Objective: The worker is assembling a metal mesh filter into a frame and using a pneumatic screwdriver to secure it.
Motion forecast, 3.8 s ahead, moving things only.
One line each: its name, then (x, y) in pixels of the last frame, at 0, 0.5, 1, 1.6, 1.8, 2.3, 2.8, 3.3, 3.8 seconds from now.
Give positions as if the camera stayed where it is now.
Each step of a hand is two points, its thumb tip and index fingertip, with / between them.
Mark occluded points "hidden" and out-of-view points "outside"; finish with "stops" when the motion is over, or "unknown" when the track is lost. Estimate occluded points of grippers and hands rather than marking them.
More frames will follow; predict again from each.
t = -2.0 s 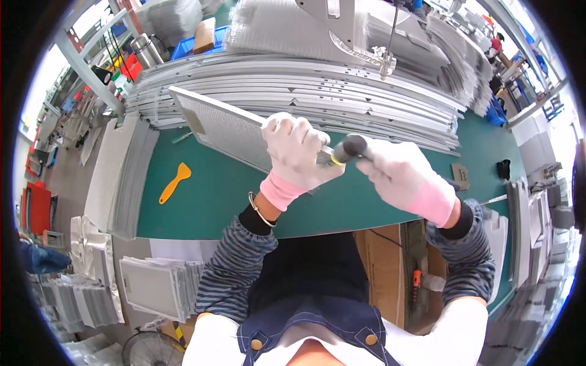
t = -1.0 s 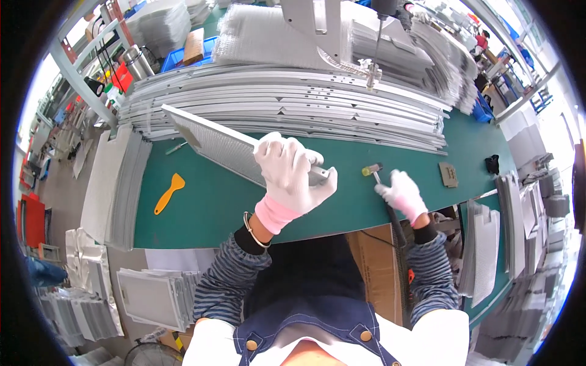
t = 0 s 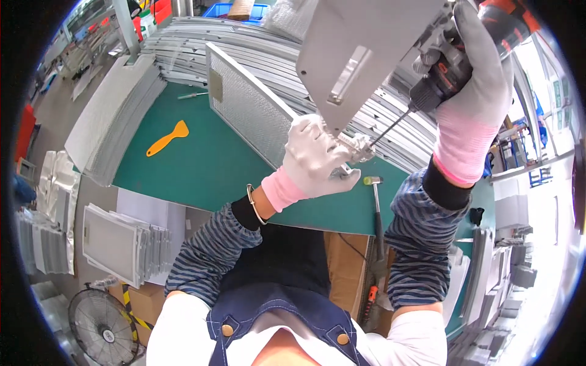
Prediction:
aluminium-framed mesh filter: (258, 112) (255, 108) (256, 115) (262, 109) (261, 108) (259, 106) (262, 108) (260, 102) (271, 107)
orange power screwdriver with grey screw feeder: (417, 50) (431, 57) (455, 95) (409, 68) (416, 76) (424, 64) (434, 54) (452, 55) (443, 39)
left hand: (352, 168)/(356, 152) (358, 167)/(370, 148) (357, 176)/(362, 154) (361, 170)/(363, 153) (356, 170)/(362, 152) (357, 171)/(359, 155) (361, 169)/(356, 156) (360, 171)/(354, 159) (354, 169)/(354, 161)
right hand: (443, 39)/(448, 8) (448, 50)/(461, 16) (443, 57)/(419, 30) (427, 54)/(426, 33) (449, 52)/(453, 28) (470, 49)/(484, 31) (433, 76)/(431, 73) (441, 74)/(429, 70) unknown

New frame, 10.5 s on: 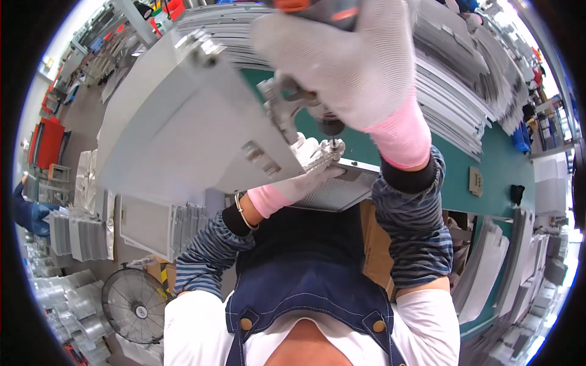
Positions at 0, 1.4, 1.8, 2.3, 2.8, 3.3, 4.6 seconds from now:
aluminium-framed mesh filter: (331, 189) (268, 209) (240, 137) (301, 148) (312, 175) (304, 180) (123, 174)
yellow-tipped mallet with black handle: (405, 174) (405, 174) (405, 174) (405, 174) (427, 170) (319, 125) (443, 161)
orange power screwdriver with grey screw feeder: (266, 96) hidden outside stops
left hand: (338, 174)/(341, 147) (225, 196)/(247, 188) (182, 144)/(201, 125) (224, 131)/(231, 118) (246, 133)/(248, 114) (249, 133)/(255, 117) (137, 233)/(126, 229)
right hand: (273, 15)/outside (372, 125)/(368, 112) (377, 124)/(377, 108) (372, 206)/(364, 185) (419, 161)/(423, 152) (294, 130)/(280, 124) (265, 145)/(251, 119)

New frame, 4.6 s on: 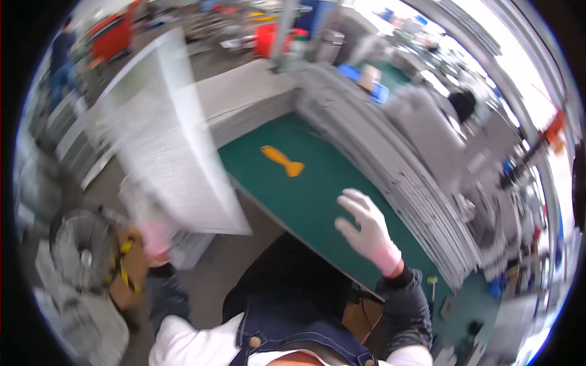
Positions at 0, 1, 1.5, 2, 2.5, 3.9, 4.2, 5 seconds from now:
aluminium-framed mesh filter: (169, 142) (152, 195) stops
notched metal mesh sheet: (233, 91) (211, 88) (206, 92) (231, 48) (154, 48) (330, 229) (330, 230) (368, 201)
corrugated metal mesh sheet: hidden (428, 126) (431, 130) (429, 131) (424, 130) (431, 130) (430, 133) (436, 146)
left hand: (149, 205)/(142, 192) (285, 91)/(280, 72) (280, 93)/(276, 75) (275, 45)/(270, 27) (176, 25)/(203, 14) (339, 155)/(354, 163) (342, 160)/(354, 165) (409, 151)/(405, 139)
right hand: (341, 225)/(344, 201) (431, 158)/(439, 145) (421, 170)/(431, 144) (433, 159)/(436, 147) (425, 176)/(434, 160) (435, 138)/(441, 130) (436, 146)/(437, 145) (488, 148)/(487, 146)

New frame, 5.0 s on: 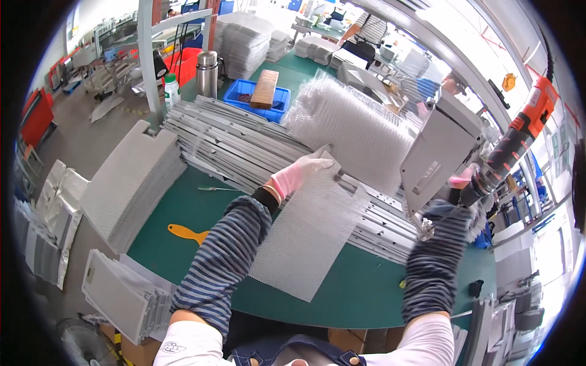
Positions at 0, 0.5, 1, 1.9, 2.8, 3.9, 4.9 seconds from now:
notched metal mesh sheet: (307, 229) (312, 227) (288, 279) (288, 286) (278, 280) (284, 282) (273, 279)
corrugated metal mesh sheet: (366, 137) (510, 196) (414, 291) (298, 285) (278, 280) (284, 282) (273, 279)
left hand: (330, 163)/(325, 146) (339, 155)/(344, 146) (266, 203)/(283, 200) (273, 225)/(285, 208) (260, 213)/(265, 199) (268, 226)/(274, 205) (259, 220)/(266, 205)
right hand: (432, 119)/(430, 116) (538, 217)/(541, 213) (463, 295)/(471, 282) (330, 286)/(333, 269) outside/(447, 361) outside/(439, 361) (456, 342)/(468, 331)

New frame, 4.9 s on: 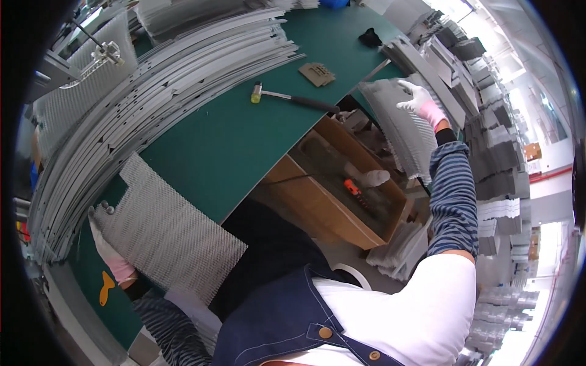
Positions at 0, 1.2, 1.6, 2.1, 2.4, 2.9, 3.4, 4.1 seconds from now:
notched metal mesh sheet: (170, 231) (173, 228) (176, 221) (169, 226) (166, 225) (164, 236) (187, 263) (204, 255)
corrugated metal mesh sheet: (170, 231) (173, 228) (176, 221) (170, 225) (167, 223) (164, 236) (187, 263) (204, 255)
notched metal mesh sheet: (407, 126) (413, 128) (417, 126) (351, 77) (174, 230) (169, 233) (191, 259) (207, 255)
left hand: (103, 219)/(102, 201) (106, 217)/(96, 202) (107, 212)/(99, 195) (100, 210)/(99, 194) (123, 205)/(113, 195) (94, 224)/(96, 208) (110, 262)/(107, 237) (171, 235)/(167, 229)
right hand: (407, 100)/(410, 80) (413, 150)/(417, 143) (417, 148)/(429, 129) (432, 72)/(426, 56) (168, 188)/(164, 177) (180, 192)/(177, 167) (277, 275)/(265, 265) (202, 206)/(198, 206)

